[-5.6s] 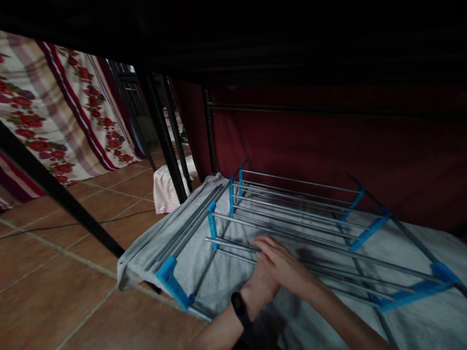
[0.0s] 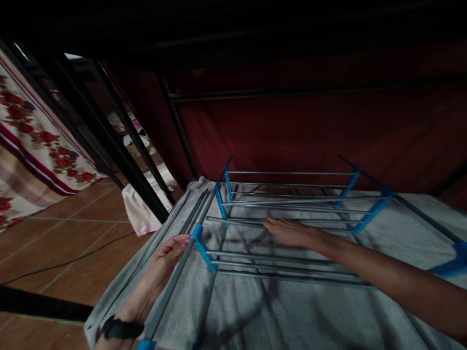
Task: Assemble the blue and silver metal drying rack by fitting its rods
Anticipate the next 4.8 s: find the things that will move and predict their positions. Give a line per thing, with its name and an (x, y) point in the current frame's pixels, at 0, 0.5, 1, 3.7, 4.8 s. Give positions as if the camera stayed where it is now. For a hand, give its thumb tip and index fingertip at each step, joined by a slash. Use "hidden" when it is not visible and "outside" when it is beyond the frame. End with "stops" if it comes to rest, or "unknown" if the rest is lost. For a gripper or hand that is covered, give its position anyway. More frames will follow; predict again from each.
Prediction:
blue and silver drying rack: (299, 243) (306, 251) (306, 253) (291, 224) (287, 229)
silver metal rod: (314, 233) (324, 236) (338, 267) hidden hidden
silver metal rod: (310, 262) (310, 262) (310, 262) hidden (303, 238)
left hand: (187, 244)/(189, 238) (179, 238)/(182, 229) (189, 229)/(194, 223) unknown
right hand: (280, 232)/(266, 232) (303, 243)/(274, 230) (289, 258)/(274, 246) outside/(458, 239) (442, 235)/(429, 242)

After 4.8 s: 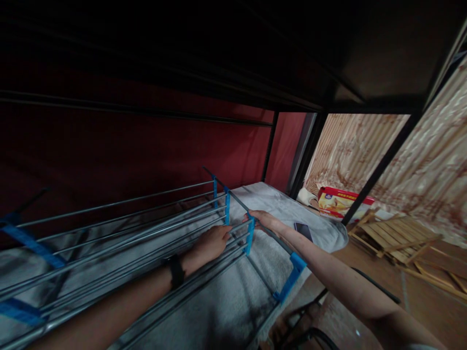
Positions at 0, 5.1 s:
blue and silver drying rack: (171, 261) (163, 283)
silver metal rod: (168, 267) (134, 324)
left hand: (231, 238)/(238, 236) outside
right hand: (247, 212)/(245, 219) (248, 238)/(239, 234)

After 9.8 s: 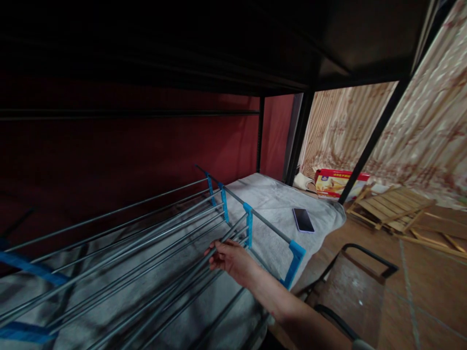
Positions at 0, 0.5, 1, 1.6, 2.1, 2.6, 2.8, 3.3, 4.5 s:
blue and silver drying rack: (161, 267) (161, 267) (156, 269) (162, 284) (165, 279) (165, 279) (165, 279) (178, 274) (180, 278)
silver metal rod: (171, 287) hidden hidden (125, 313) (159, 284) (161, 278) (160, 281) (160, 286) (168, 279)
right hand: (215, 243)/(210, 249) (217, 261)/(212, 261) (248, 204)/(246, 205) (251, 215)/(247, 207) (107, 307)/(88, 311) outside outside outside outside

